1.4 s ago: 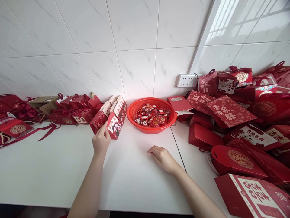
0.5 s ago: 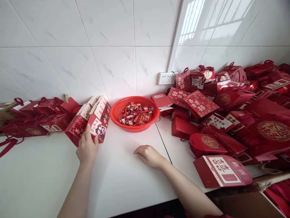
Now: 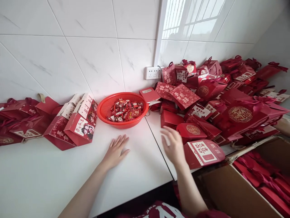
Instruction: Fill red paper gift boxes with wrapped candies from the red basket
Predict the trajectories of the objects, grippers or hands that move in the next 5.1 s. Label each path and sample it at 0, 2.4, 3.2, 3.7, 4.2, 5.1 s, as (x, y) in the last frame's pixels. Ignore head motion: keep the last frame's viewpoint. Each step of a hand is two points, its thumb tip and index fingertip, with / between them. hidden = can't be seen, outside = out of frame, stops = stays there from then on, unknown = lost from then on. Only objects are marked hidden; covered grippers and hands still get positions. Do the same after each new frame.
red gift box with white label: (203, 153) (129, 140) (130, 142) stops
left hand: (128, 149)/(129, 137) (115, 141)/(121, 136) (122, 148)/(118, 146) (114, 141)/(116, 144) (120, 143)/(113, 151) (124, 153)/(121, 152)

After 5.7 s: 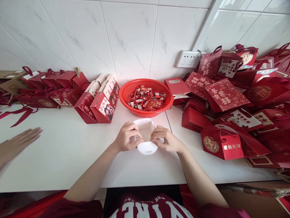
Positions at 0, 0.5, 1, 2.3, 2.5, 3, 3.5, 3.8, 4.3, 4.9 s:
red and gold snack packet: hidden hidden hidden (151, 105) (151, 105) (151, 105) (151, 105) (153, 105) (154, 103) (154, 111)
left hand: (142, 140)/(142, 138) (143, 139)/(146, 122) (138, 126)/(139, 121) (136, 127)/(140, 127) (136, 127)/(140, 126) (135, 127)/(137, 129) (136, 128)/(136, 131) (136, 128)/(134, 132) (136, 127)/(133, 132) (134, 124)/(135, 124)
right hand: (152, 141)/(153, 145) (151, 137)/(146, 130) (150, 132)/(145, 126) (147, 86)/(148, 95) (146, 84)/(145, 94) (143, 94)/(142, 94) (148, 103)/(148, 100) (156, 106)/(151, 102) (157, 100)/(155, 99) (158, 108)/(158, 111)

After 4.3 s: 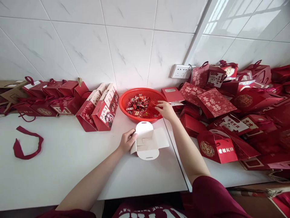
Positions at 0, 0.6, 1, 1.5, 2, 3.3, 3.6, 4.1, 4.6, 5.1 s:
red and gold snack packet: (154, 110) (155, 118) (149, 133) (144, 140) stops
handful of wrapped candies: hidden hidden hidden hidden hidden hidden (137, 107) (135, 111) (142, 105) (145, 105)
left hand: (137, 134)/(134, 139) (135, 131)/(136, 131) (129, 127)/(130, 128) (135, 133)/(136, 131) (137, 137)/(139, 132) (133, 135)/(136, 130) stops
right hand: (156, 107)/(154, 107) (158, 115)/(158, 118) (153, 130)/(152, 129) (145, 137)/(147, 139) (153, 135)/(151, 140) unknown

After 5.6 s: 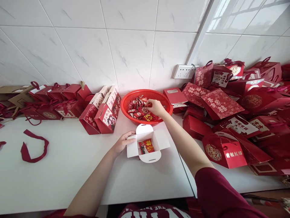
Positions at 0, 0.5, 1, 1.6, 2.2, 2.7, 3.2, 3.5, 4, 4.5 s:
red gift box with white label: (147, 145) (149, 144) (149, 144) (149, 146) (150, 144) (151, 144) (150, 147) (150, 150) (150, 149) (150, 147)
handful of wrapped candies: (148, 106) (152, 120) (153, 127) (151, 149) (151, 149) (151, 149) hidden hidden hidden hidden
left hand: (137, 140)/(139, 134) (138, 139)/(140, 134) (138, 140)/(141, 134) (137, 141)/(139, 134) (129, 132)/(138, 129) (144, 143)/(145, 133) (146, 145)/(148, 135) (144, 145)/(149, 139) (142, 140)/(150, 140) (146, 148)/(150, 138)
right hand: (146, 109)/(147, 107) (154, 124)/(153, 123) (157, 128)/(148, 123) (170, 126)/(166, 126) (170, 133)/(165, 130) (165, 136)/(162, 128) (155, 142)/(153, 135) (157, 142)/(150, 142) (157, 154)/(151, 141) (155, 147)/(151, 137)

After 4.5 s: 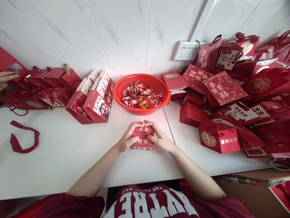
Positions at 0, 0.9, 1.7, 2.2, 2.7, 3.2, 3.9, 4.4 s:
red gift box with white label: (143, 137) (145, 139) (55, 159) (53, 73) (66, 74) (75, 75) stops
left hand: (139, 138)/(143, 127) (154, 144)/(156, 126) (54, 163)/(48, 143) (58, 61)/(41, 58) unknown
right hand: (148, 136)/(144, 126) (161, 124)/(159, 118) (156, 128)/(155, 122) (156, 126)/(156, 120) (157, 126)/(156, 118) (155, 126)/(154, 117) (164, 123)/(161, 118) (218, 135)/(235, 126)

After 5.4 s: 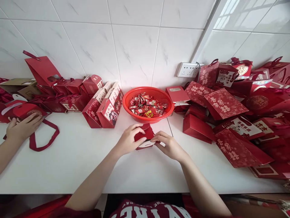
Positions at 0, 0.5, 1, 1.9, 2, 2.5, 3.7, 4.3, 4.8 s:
red gift box with gold emblem: (145, 137) (145, 138) (148, 143) (147, 140) (149, 144) (147, 141) stops
left hand: (146, 138)/(145, 134) (148, 151)/(147, 126) (149, 157)/(146, 127) (148, 153)/(141, 126) (146, 148)/(144, 127) (136, 135)/(135, 135) (153, 152)/(154, 151) (136, 132)/(140, 122) (137, 134)/(142, 136)
right hand: (156, 143)/(151, 144) (154, 142)/(153, 141) (150, 141)/(149, 128) (159, 134)/(164, 137) (156, 135)/(163, 142) (157, 135)/(163, 140) (151, 130)/(149, 133) (153, 115)/(149, 108) (150, 106)/(149, 103)

